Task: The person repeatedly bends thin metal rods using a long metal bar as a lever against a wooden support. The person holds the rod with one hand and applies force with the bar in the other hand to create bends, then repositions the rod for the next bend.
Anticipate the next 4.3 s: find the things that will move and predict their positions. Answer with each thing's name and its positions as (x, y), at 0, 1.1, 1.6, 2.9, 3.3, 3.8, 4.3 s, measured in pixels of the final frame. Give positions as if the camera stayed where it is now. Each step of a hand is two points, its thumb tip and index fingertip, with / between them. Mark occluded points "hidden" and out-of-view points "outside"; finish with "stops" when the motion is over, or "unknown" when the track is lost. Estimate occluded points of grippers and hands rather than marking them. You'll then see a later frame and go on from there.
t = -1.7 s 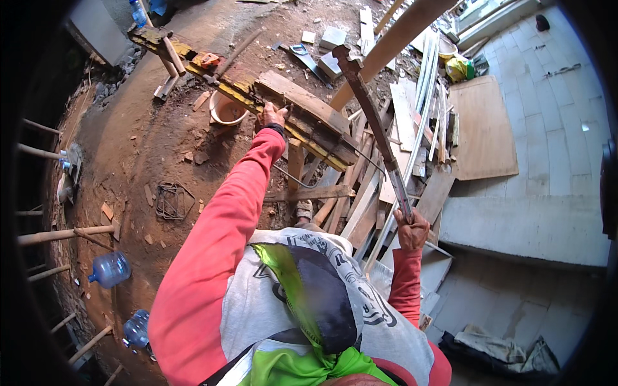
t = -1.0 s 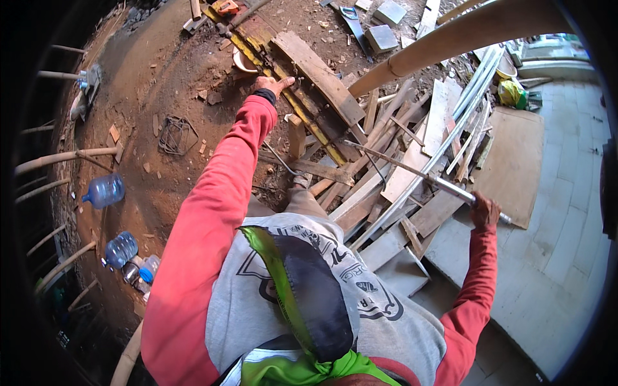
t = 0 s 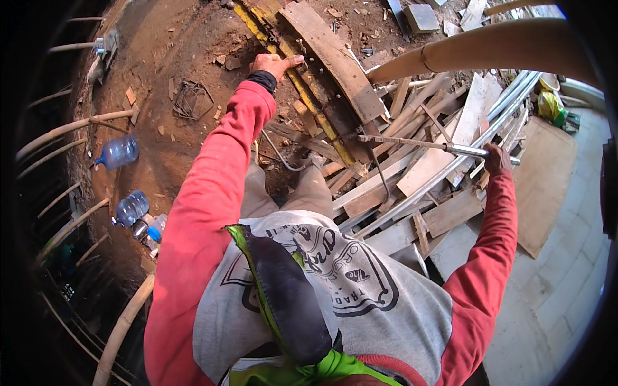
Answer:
long metal bending bar: (439, 147) (402, 208) (389, 205) (370, 203) (369, 204) (358, 204) (354, 203)
thin metal rod bent into a rectangular loop: (299, 150) (309, 139) (299, 135) (307, 115) (316, 102) (301, 111) (299, 116)
left hand: (304, 58)/(279, 71) (313, 60)/(290, 65) (288, 72)/(276, 73) (293, 64)/(290, 62) (295, 64)/(295, 56) (288, 70)/(288, 64) (281, 73)/(285, 63)
right hand: (489, 150)/(488, 150) (411, 258)/(417, 252) (398, 252)/(404, 245) (358, 255)/(364, 252) (359, 251)/(365, 248) (349, 253)/(355, 249) (346, 254)/(348, 251)

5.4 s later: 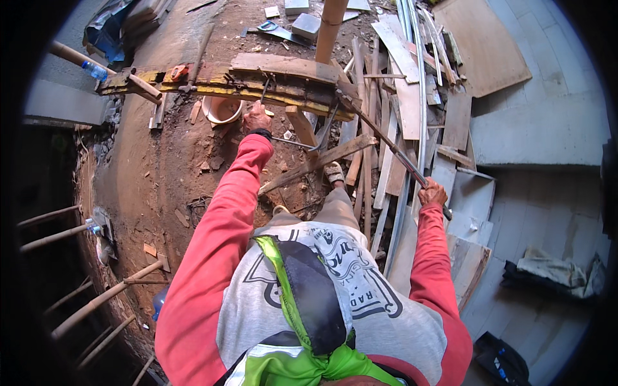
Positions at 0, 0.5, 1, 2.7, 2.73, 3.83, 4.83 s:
long metal bending bar: (396, 152) (390, 152) (387, 137) (406, 124) (405, 122) (404, 121) (391, 119)
thin metal rod bent into a rectangular loop: (297, 124) (295, 131) (293, 115) (299, 131) (296, 128) (316, 68) (296, 104)
left hand: (258, 113)/(252, 107) (260, 114)/(256, 107) (253, 104)/(259, 104) (254, 111)/(260, 111) (254, 109)/(259, 110) (281, 48)/(294, 49) (277, 131)/(257, 133)
right hand: (423, 185)/(423, 178) (423, 190)/(423, 184) (414, 192)/(419, 191) (454, 128)/(450, 123) (455, 129)/(451, 124) (404, 191)/(405, 188) (394, 189)/(395, 187)

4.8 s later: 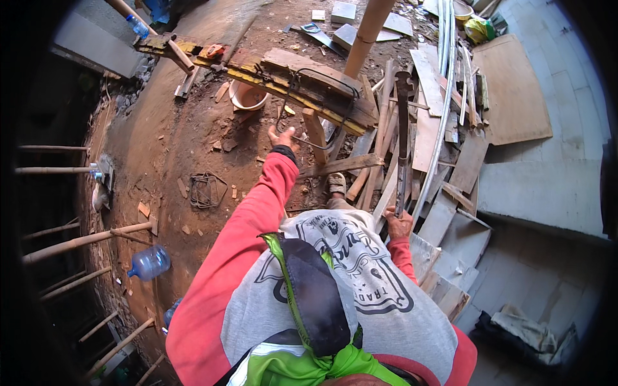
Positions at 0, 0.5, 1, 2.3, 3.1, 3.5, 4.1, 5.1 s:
long metal bending bar: (403, 145) (408, 150) (389, 78) (357, 132) (358, 137) (358, 132) (364, 132) (366, 136)
left hand: (293, 128)/(274, 125) (282, 105)/(283, 102) (284, 114)/(289, 111) (319, 93)/(335, 79) (286, 101)/(284, 98) (284, 100)/(283, 96) (283, 96)/(283, 92) (284, 94)/(289, 91)
right hand: (388, 213)/(389, 211) (386, 216)/(388, 213) (355, 137)/(363, 130) (344, 119)/(344, 125) (341, 128)/(339, 133) (339, 127)/(337, 135) (347, 126)/(345, 133) (350, 127)/(349, 131)

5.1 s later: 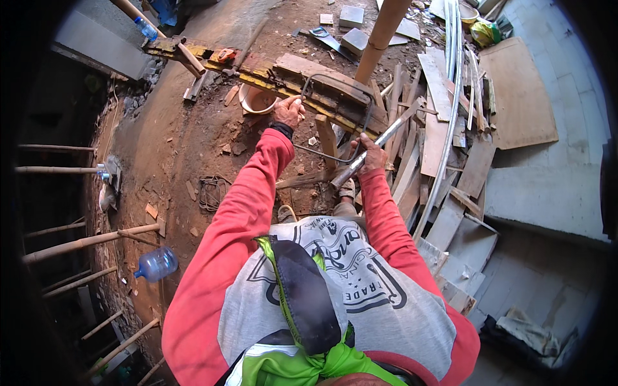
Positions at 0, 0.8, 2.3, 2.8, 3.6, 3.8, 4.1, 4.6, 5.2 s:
long metal bending bar: (379, 143) (377, 152) (435, 172) (435, 154) (439, 117) (433, 122) (424, 147) (425, 158) (391, 188)
thin metal rod bent into a rectangular loop: (331, 118) (335, 127) (329, 135) (332, 139) stops
left hand: (299, 100)/(304, 96) (307, 111)/(306, 108) (306, 105)/(309, 116) (301, 117)/(303, 114) (298, 128)/(298, 113) (298, 128)/(299, 113) (297, 126)/(298, 112) (299, 122)/(299, 111) (304, 119)/(302, 110)
right hand: (364, 134)/(362, 138) (361, 142)/(360, 148) (401, 208)/(402, 213) (441, 204)/(450, 215) (470, 113)/(474, 110) (464, 119)/(467, 117) (455, 153)/(461, 153) (458, 171)/(462, 172) (403, 235)/(406, 235)

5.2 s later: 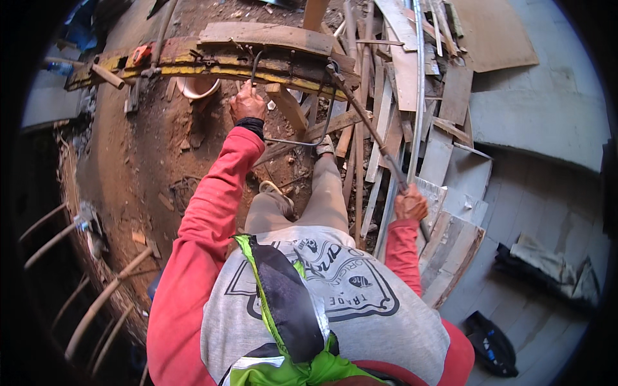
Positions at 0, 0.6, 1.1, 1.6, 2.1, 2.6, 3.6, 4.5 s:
long metal bending bar: (379, 143) (387, 133) (393, 133) (407, 103) (462, 90) (390, 66) (404, 43) (308, 109)
thin metal rod bent into a rectangular loop: (292, 106) (292, 100) (291, 73) outside (351, 64) (357, 70) (327, 58) (176, 211)
left hand: (254, 90)/(249, 80) (293, 113)/(285, 93) (323, 93)/(310, 89) outside (303, 68)/(303, 75) (309, 94)/(309, 98) (272, 67)/(281, 77) (215, 214)/(218, 214)
right hand: (404, 194)/(407, 193) (395, 189)/(401, 196) (379, 191)/(386, 195) (386, 167)/(394, 177) (419, 169)/(427, 168) (407, 174)/(421, 171) (410, 155)/(421, 154) (360, 169)/(365, 160)

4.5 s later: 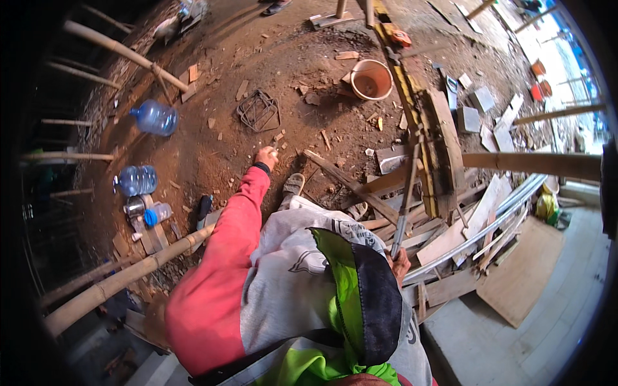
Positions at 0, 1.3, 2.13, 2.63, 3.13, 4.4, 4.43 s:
left hand: (275, 150)/(275, 153) (273, 184)/(274, 181) (280, 203)/(282, 199) (281, 214)/(283, 207) (260, 218)/(261, 214) (311, 207)/(316, 202) (311, 207)/(315, 202)
right hand: (385, 251)/(393, 251) (340, 271)/(344, 271) (316, 294)/(318, 294) (307, 295)/(309, 295) (307, 293)/(310, 292) (306, 288)/(306, 299) (307, 288)/(307, 299)

